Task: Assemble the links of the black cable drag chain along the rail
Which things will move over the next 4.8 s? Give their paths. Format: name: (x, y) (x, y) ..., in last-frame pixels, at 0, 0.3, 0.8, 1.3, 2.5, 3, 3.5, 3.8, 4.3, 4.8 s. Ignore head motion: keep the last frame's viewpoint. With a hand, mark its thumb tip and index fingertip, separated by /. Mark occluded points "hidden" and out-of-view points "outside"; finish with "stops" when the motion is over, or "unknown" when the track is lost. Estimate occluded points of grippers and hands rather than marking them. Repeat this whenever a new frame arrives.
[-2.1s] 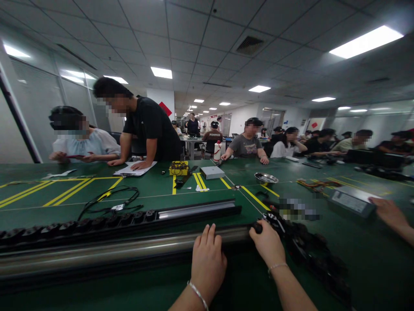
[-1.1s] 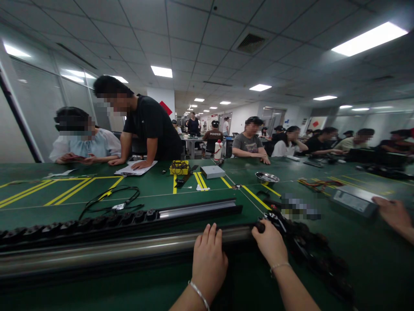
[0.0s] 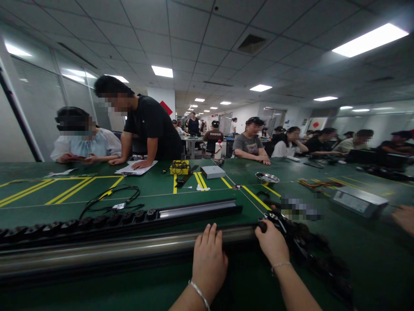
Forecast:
long black rail with steel-colored channel: (146, 250) (146, 250) (147, 249) (147, 249) (156, 247) stops
black cable drag chain: (312, 247) (313, 248) (314, 248) (314, 248) (322, 250) stops
left hand: (223, 250)/(223, 232) (222, 250)/(222, 232) (220, 251)/(223, 233) (220, 251)/(227, 232) (248, 252)/(247, 232) stops
right hand: (260, 227)/(261, 223) (260, 227)/(261, 223) (261, 227)/(261, 223) (261, 227)/(262, 223) (261, 228)/(262, 220) (263, 228)/(264, 222) (266, 228)/(266, 222) (267, 228)/(267, 223) (269, 228)/(269, 221) (271, 227)/(270, 219)

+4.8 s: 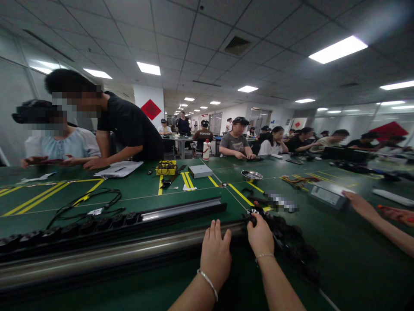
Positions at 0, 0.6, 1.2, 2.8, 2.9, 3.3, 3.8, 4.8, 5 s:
long black rail with steel-colored channel: (136, 251) (138, 250) (126, 255) (109, 255) (109, 248) (111, 218) (116, 206) (92, 215) (94, 220)
long black rail with blue-gray channel: (119, 229) (119, 229) (119, 229) (119, 229) (119, 229) (133, 233) (133, 237) (110, 269) (111, 269)
black cable drag chain: (291, 240) (292, 239) (292, 241) (278, 231) stops
black cable drag chain: (70, 231) (70, 231) (70, 231) (70, 231) (70, 231) (52, 233) (30, 236) outside outside
left hand: (227, 249)/(229, 230) (228, 250)/(229, 230) (214, 249)/(210, 225) (139, 265)/(143, 231) (139, 258)/(143, 225) (139, 227)/(140, 199) (140, 217)/(142, 191) (140, 222)/(144, 200) (140, 226)/(144, 203)

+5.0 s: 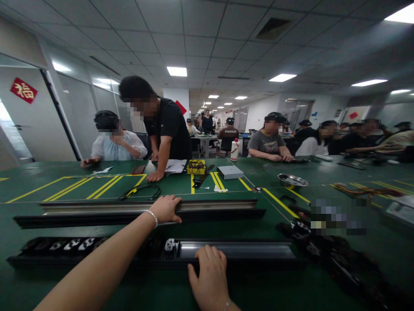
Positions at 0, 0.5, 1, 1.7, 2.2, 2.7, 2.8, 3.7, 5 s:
long black rail with steel-colored channel: (146, 213) (149, 218) (161, 221) (170, 218) (169, 218) (157, 223) stops
long black rail with blue-gray channel: (157, 256) (160, 254) (168, 253) (174, 253) (172, 253) (163, 252) (163, 253) (150, 256) (148, 256)
black cable drag chain: (97, 245) (103, 244) (110, 244) (113, 245) (112, 243) (110, 244) (110, 244) (96, 249) (86, 250)
left hand: (180, 222)/(182, 201) (181, 226)/(183, 205) (185, 230)/(187, 210) (188, 226)/(188, 207) (186, 224)/(185, 208) (172, 261)/(173, 238) (172, 262)/(173, 238) (161, 255)/(166, 241) (155, 251)/(164, 249)
right hand: (194, 264)/(195, 263) (191, 266)/(194, 262) (189, 266)/(193, 259) (186, 265)/(192, 259) (187, 265)/(193, 256) (189, 265)/(192, 261) (189, 264)/(193, 262) (177, 263)/(177, 245) (164, 252)/(165, 247)

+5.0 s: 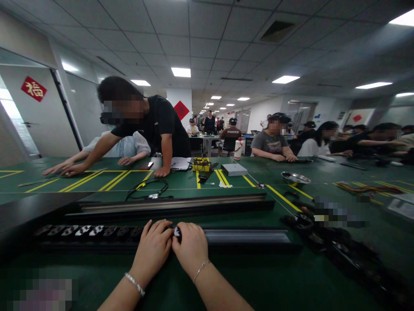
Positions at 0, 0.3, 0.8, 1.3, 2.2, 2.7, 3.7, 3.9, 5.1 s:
black cable drag chain: (107, 232) (107, 230) (108, 231) (108, 232) (111, 230) (112, 230) (113, 230) (113, 230) (116, 231)
left hand: (169, 235)/(176, 234) (169, 236)/(177, 234) (173, 238)/(179, 233) (175, 239)/(180, 231) (179, 242)/(181, 230) (184, 244)/(182, 230) (184, 243)/(185, 227) (185, 242)/(185, 227) (189, 245)/(188, 227)
right hand: (177, 237)/(177, 232) (178, 237)/(178, 231) (181, 236)/(180, 233) (181, 237)/(181, 230) (183, 233)/(183, 228) (184, 233)/(184, 229) (187, 232)/(186, 229) (187, 231)/(186, 229) (189, 233)/(189, 227)

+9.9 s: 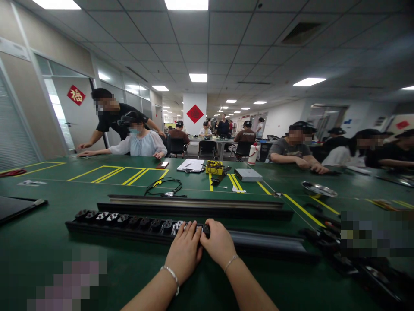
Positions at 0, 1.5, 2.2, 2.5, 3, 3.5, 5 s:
left hand: (200, 245)/(202, 229) (199, 246)/(203, 229) (199, 245)/(203, 229) (199, 245)/(203, 229) (199, 246)/(204, 229) (199, 246)/(204, 229) (208, 243)/(208, 227)

